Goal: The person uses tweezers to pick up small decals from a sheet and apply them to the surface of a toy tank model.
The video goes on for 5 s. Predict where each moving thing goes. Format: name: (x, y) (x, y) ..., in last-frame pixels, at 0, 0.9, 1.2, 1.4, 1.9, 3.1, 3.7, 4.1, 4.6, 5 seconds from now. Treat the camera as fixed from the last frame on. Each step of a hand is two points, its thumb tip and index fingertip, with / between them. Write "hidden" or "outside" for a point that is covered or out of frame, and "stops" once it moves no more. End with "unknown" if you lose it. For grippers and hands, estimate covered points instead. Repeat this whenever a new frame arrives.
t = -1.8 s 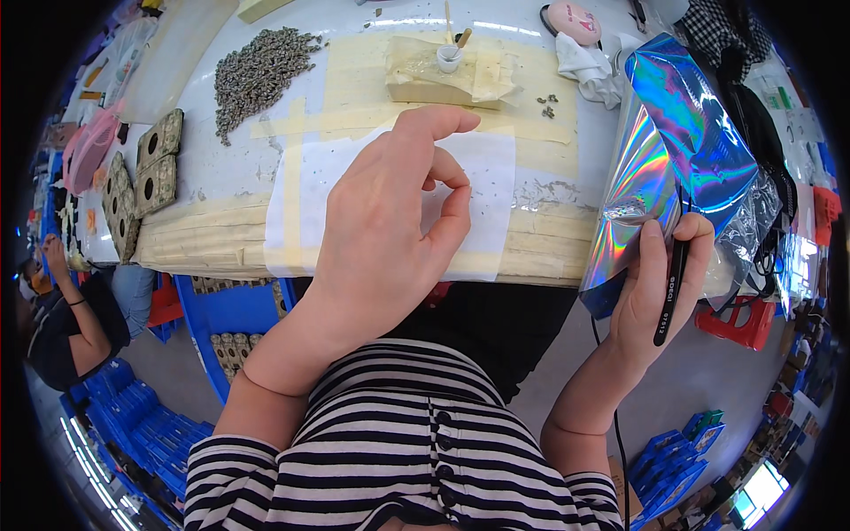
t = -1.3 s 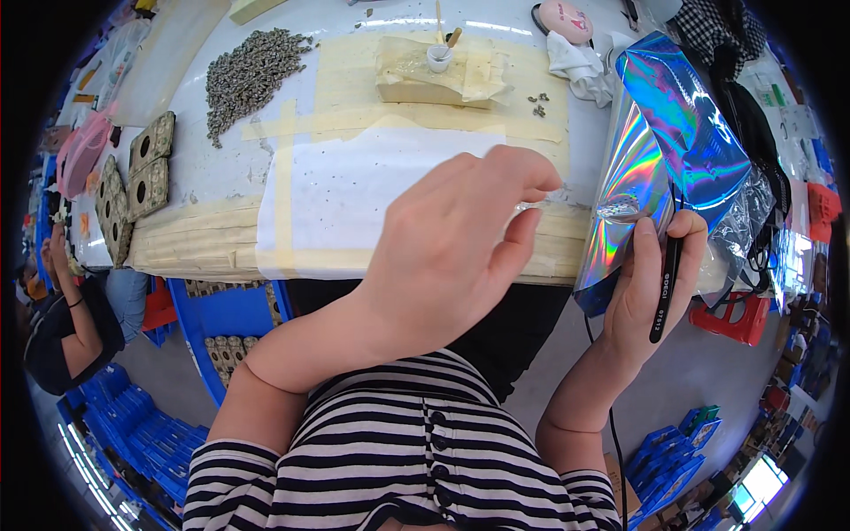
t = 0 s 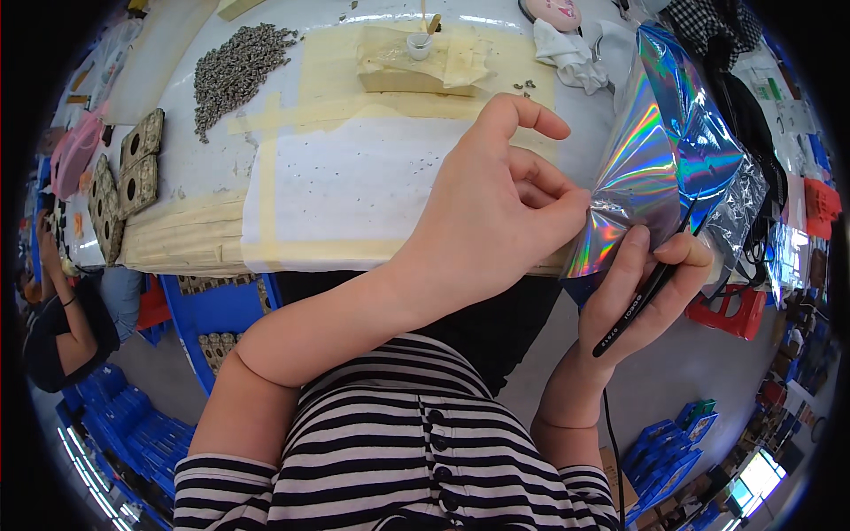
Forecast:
black tweezers: (649, 287) (647, 284) (645, 285) (641, 286) (652, 274) (647, 268) (658, 271) (663, 271) (647, 274) (646, 273)
left hand: (579, 203)/(553, 138) (576, 207)/(553, 141) (574, 209)/(549, 143) (574, 212)/(549, 144) (552, 203)/(533, 133) (433, 164)/(434, 94) (509, 185)/(514, 116) (575, 213)/(566, 149) (569, 204)/(558, 141) (565, 201)/(558, 137)
right hand: (640, 226)/(656, 245) (635, 225)/(653, 241) (635, 226)/(652, 245) (628, 229)/(646, 245) (636, 224)/(653, 238) (631, 220)/(648, 235) (637, 221)/(658, 231) (640, 219)/(665, 227) (626, 223)/(648, 237) (623, 223)/(646, 238)

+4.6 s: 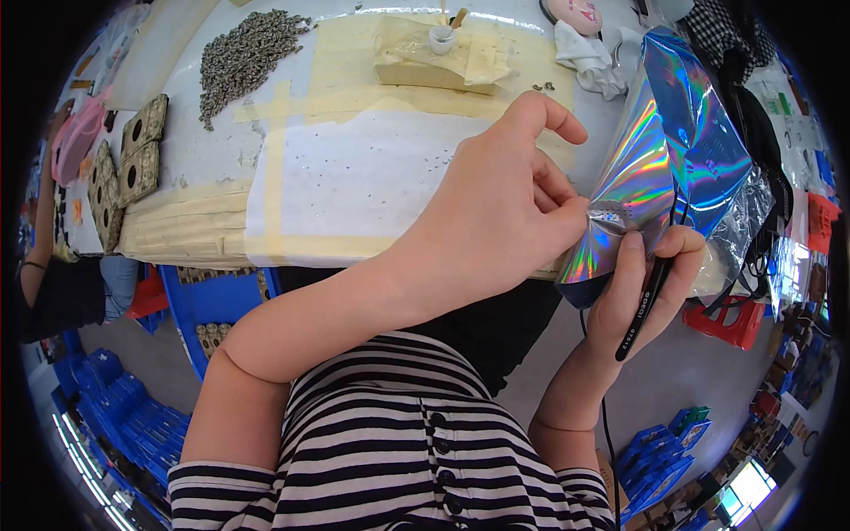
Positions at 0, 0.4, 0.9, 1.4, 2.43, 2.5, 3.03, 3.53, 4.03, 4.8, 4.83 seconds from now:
black tweezers: (655, 283) (653, 282) (658, 282) (666, 279) (665, 277) (667, 277) (677, 264) (675, 262) (677, 253) (656, 249) (655, 248)
left hand: (581, 210)/(573, 145) (577, 206)/(573, 141) (451, 156)/(467, 94) (420, 158)/(435, 103) (446, 167)/(452, 128) (473, 185)/(477, 150) (585, 261)/(620, 216) (593, 219)/(620, 170) (585, 216)/(604, 147) (577, 209)/(619, 139) (577, 211)/(619, 139)
right hand: (636, 230)/(657, 245) (633, 231)/(656, 246) (634, 233)/(659, 245) (637, 232)/(663, 236) (637, 229)/(663, 236) (638, 226)/(664, 234) (640, 215)/(672, 221) (629, 210)/(670, 217) (621, 204)/(663, 208) (593, 203)/(639, 205) (593, 203)/(639, 205)

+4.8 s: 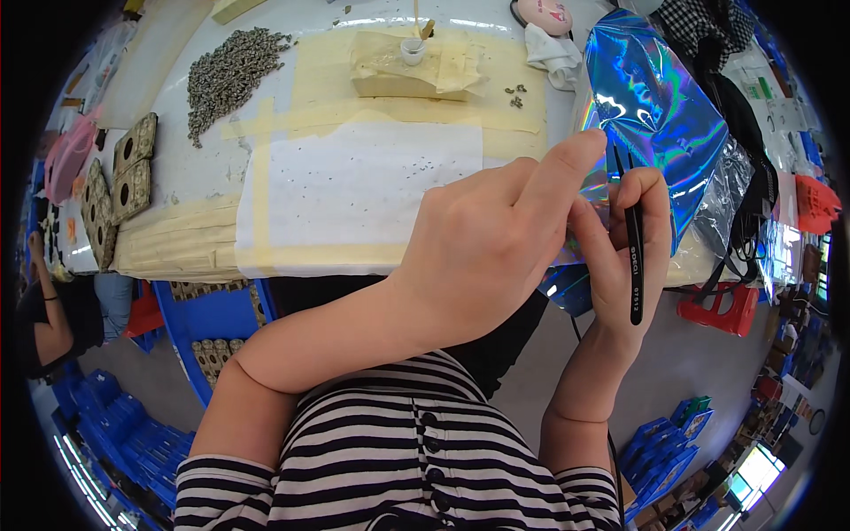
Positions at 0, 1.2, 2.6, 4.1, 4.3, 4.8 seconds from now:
blue holographic foil bag: (640, 137) (634, 142) (636, 144) (633, 144) (636, 142) (603, 163)
black tweezers: (635, 239) (633, 237) (619, 248) (622, 249) (632, 245) (691, 302)
left hand: (554, 208)/(589, 134) (429, 168)/(446, 82) (531, 209)/(535, 124) (514, 208)/(516, 119) (545, 247)/(518, 117) (508, 214)/(513, 129)
right hand: (570, 199)/(616, 198) (575, 198)/(616, 202) (554, 207)/(600, 208) (559, 205)/(602, 213) (583, 205)/(617, 211) (698, 250)/(693, 255)

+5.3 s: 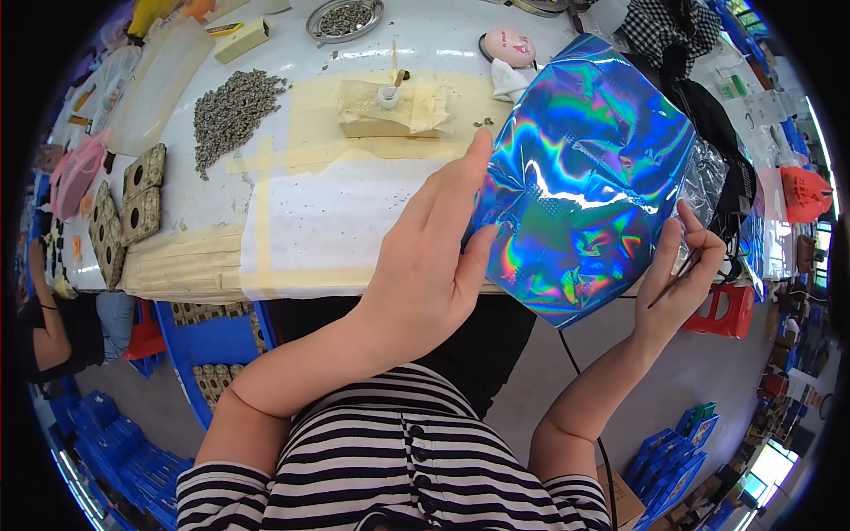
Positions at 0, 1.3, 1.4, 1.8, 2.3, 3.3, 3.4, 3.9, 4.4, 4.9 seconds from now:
blue holographic foil bag: (584, 181) (575, 160) (575, 159) (583, 170) stops
black tweezers: (677, 277) (576, 266) (576, 266) (576, 267) (577, 269) (473, 304) (476, 304) (623, 313) (711, 372) (644, 408)
camouflage toy tank hull: (141, 215) (141, 215) (141, 215) (141, 215) (141, 215) (141, 215) (141, 215) (141, 215) (141, 215) (170, 234)
left hand: (485, 229)/(493, 144) (538, 304)/(509, 246) (538, 304)/(508, 248) (537, 303)/(505, 251) (538, 307)/(506, 257) (422, 340)/(364, 311) (430, 338)/(373, 306) (249, 343)/(236, 341) (148, 248)/(132, 227) (178, 271)/(159, 251)
right hand: (674, 221)/(686, 240) (533, 256)/(552, 220) (534, 256)/(552, 219) (532, 257)/(551, 220) (535, 257)/(553, 225) (432, 296)/(435, 255) (435, 297)/(440, 254) (611, 289)/(627, 266) (753, 356)/(739, 294) (665, 375)/(648, 275)

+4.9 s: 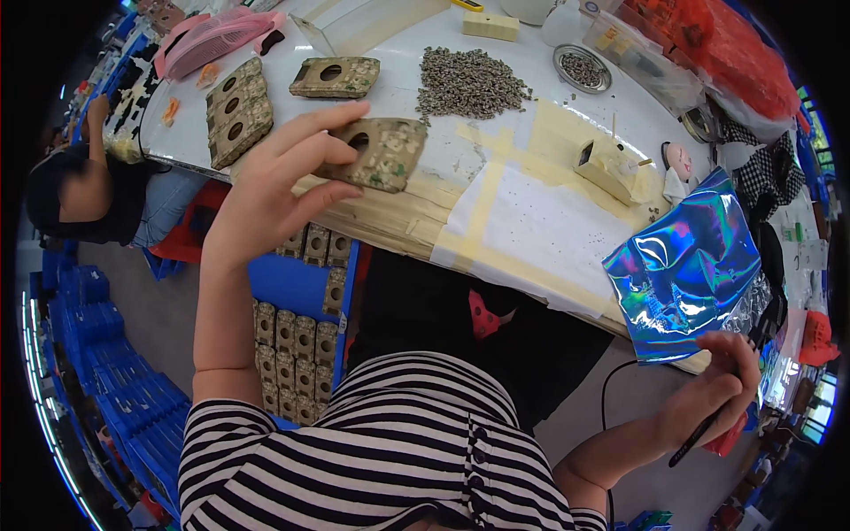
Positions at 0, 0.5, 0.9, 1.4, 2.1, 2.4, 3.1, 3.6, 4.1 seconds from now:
black tweezers: (715, 414) (598, 310) (621, 337) (631, 352) (627, 344) (626, 337) (645, 319) (658, 216) (699, 274)
camouflage toy tank hull: (371, 151) (524, 236) (537, 224) (543, 237) (571, 212) (575, 206) (553, 183) (538, 155) (535, 157)
wooden-handled glue needle: (643, 163) (643, 163) (643, 163) (643, 163) (643, 163) (643, 163) (643, 163) (642, 161) (676, 206)
left hand: (346, 193)/(339, 161) (482, 265)/(508, 228) (539, 273)/(520, 124) (525, 253)/(544, 135) (549, 211)/(531, 108) (571, 285)/(550, 108) (570, 257)/(586, 191) (570, 227)/(569, 162) (569, 230)/(567, 160)
right hand: (735, 388)/(727, 339) (527, 291)/(586, 282) (547, 307)/(615, 298) (560, 320)/(612, 324) (577, 291)/(615, 312) (580, 281)/(615, 310) (606, 265)/(636, 281) (640, 168)/(652, 158) (687, 205)/(684, 204)

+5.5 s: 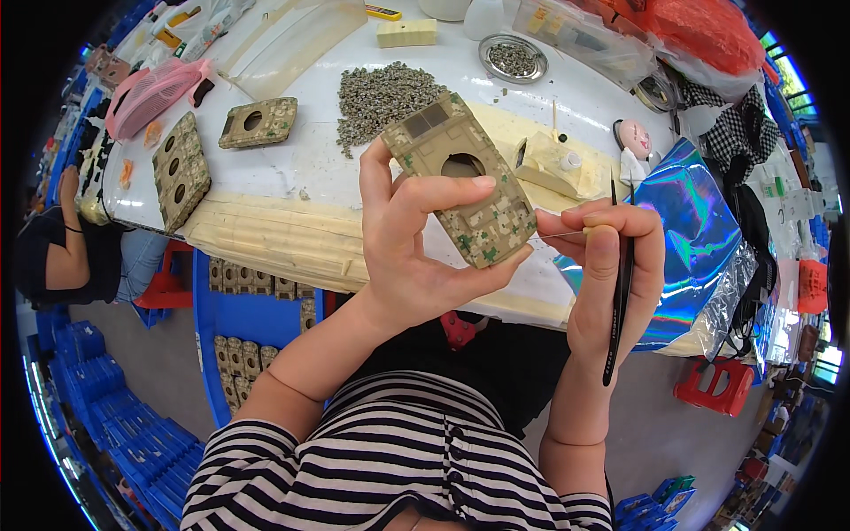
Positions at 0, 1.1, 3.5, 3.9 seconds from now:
black tweezers: (620, 285) (644, 278) (598, 296) hidden
wooden-handled glue needle: (582, 231) (604, 222) (546, 246) hidden
right hand: (599, 224)/(587, 215) (629, 213)/(612, 208) (556, 243)/(560, 230) unknown

